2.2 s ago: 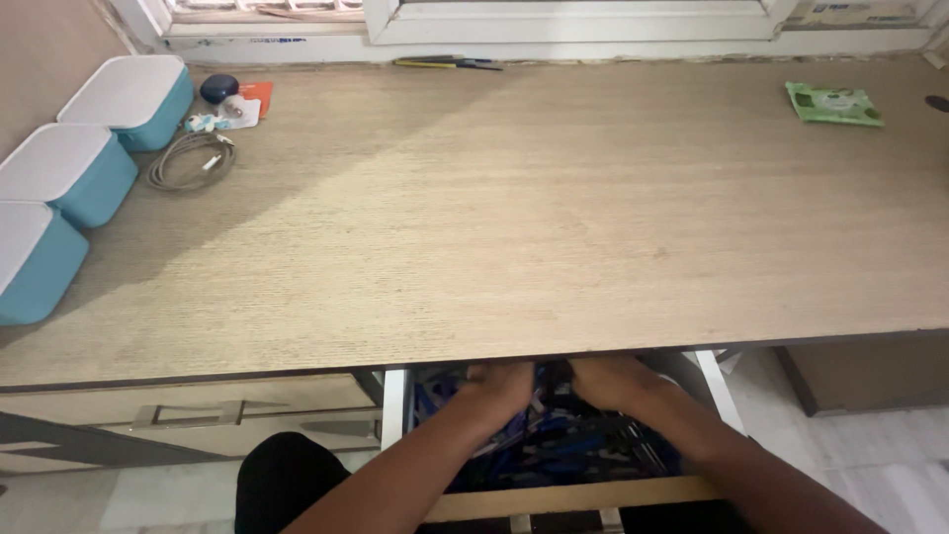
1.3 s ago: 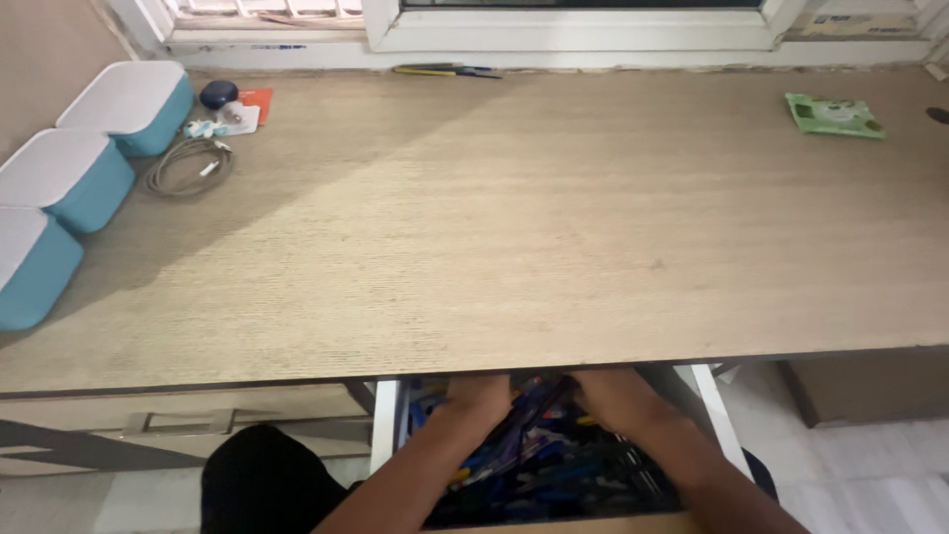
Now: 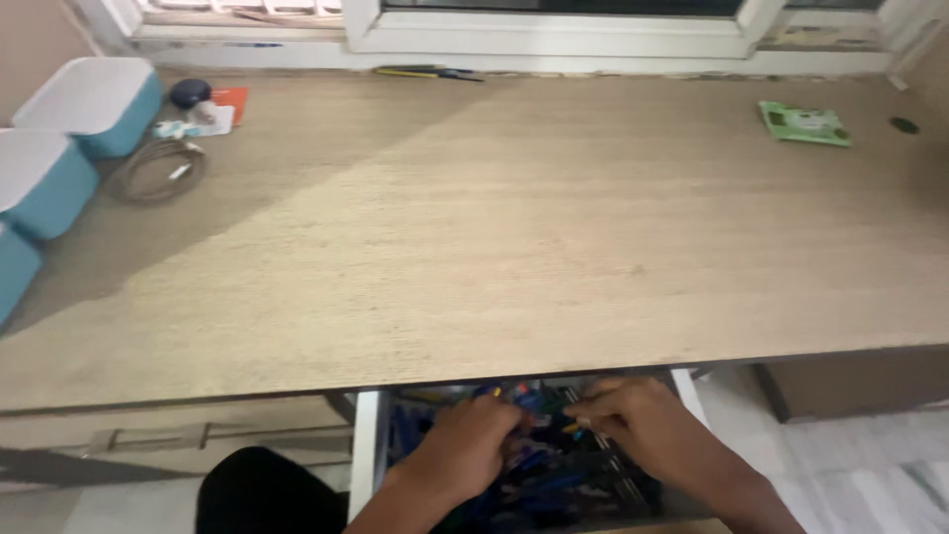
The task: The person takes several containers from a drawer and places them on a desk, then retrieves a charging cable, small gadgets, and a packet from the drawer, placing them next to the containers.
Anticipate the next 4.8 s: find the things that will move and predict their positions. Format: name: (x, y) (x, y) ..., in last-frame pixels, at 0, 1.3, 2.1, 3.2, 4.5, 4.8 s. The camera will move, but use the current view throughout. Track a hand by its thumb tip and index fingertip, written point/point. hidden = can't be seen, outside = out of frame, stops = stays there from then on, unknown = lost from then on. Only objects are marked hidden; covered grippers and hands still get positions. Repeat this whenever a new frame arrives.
black marker pen: hidden (475, 130) (457, 73) stops
bright blue pen cap: hidden (414, 124) (398, 75) (391, 71) stops
small dark blue pen cap: hidden (481, 128) hidden (420, 124) stops
left hand: (512, 445)/(522, 433) (400, 114)/(394, 113) (395, 76)/(384, 66) (414, 138)/(417, 127) (532, 440)/(521, 385) (509, 385)/(515, 354)
right hand: (595, 430)/(567, 411) (492, 130)/(493, 125) (468, 82)/(486, 53) (453, 170)/(446, 152) (589, 446)/(574, 397) (574, 391)/(569, 366)

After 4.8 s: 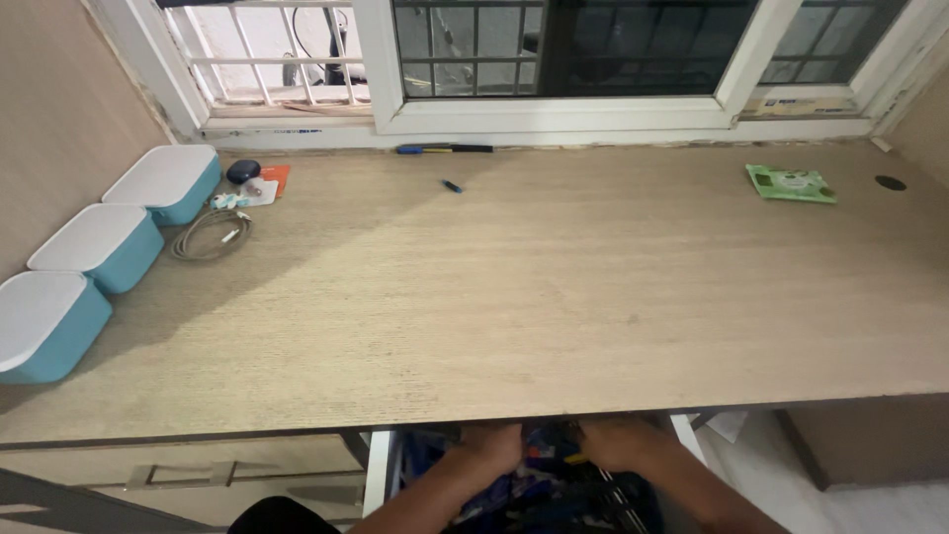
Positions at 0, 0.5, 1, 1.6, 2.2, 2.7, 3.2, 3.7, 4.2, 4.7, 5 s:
left hand: (517, 427)/(523, 398) (511, 417)/(514, 391) (510, 430)/(512, 405) (506, 413)/(509, 387) (510, 423)/(514, 394) (510, 425)/(512, 404) (511, 406)/(509, 385) (511, 424)/(515, 399) (524, 468)/(537, 457) (566, 468)/(571, 458) (584, 460)/(584, 447)
right hand: (579, 434)/(574, 410) (574, 435)/(574, 415) (573, 435)/(563, 403) (566, 427)/(560, 405) (570, 444)/(552, 398) (572, 444)/(565, 413) (575, 435)/(570, 407) (577, 446)/(559, 419) (591, 466)/(571, 448) (593, 471)/(585, 458) (595, 456)/(584, 438)

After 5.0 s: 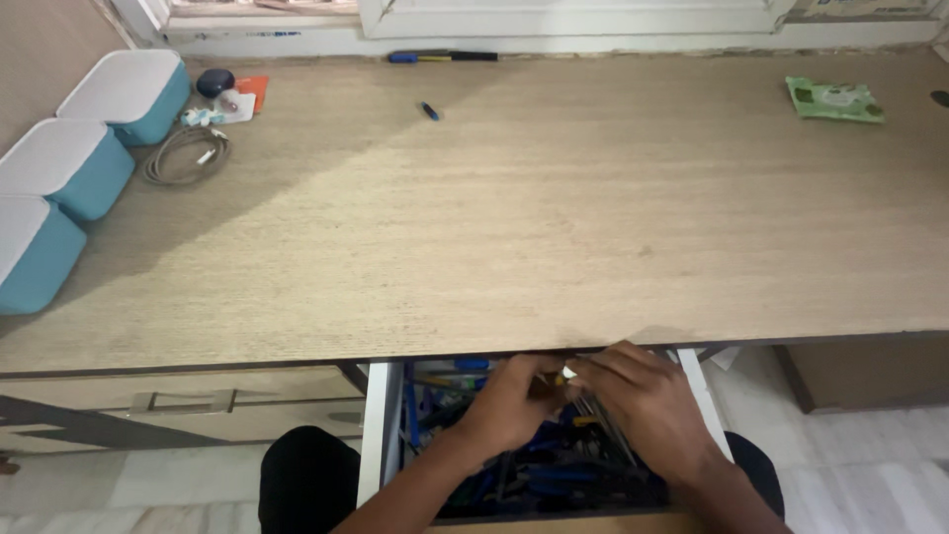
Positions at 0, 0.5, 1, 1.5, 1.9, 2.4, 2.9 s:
white-tipped pen: (571, 372) (641, 378) (625, 390) (610, 402) (624, 387) (636, 402) (592, 391)
left hand: (577, 389)/(578, 376) (520, 413)/(530, 399) (528, 424)/(545, 417) (536, 429)/(543, 418) (591, 447)/(576, 415) (584, 439)/(569, 419) (564, 417)/(554, 422)
right hand: (590, 386)/(579, 369) (588, 412)/(579, 391) (605, 411)/(597, 412) (599, 420)/(596, 401) (603, 399)/(607, 389) (599, 409)/(601, 401) (564, 397)/(566, 390)

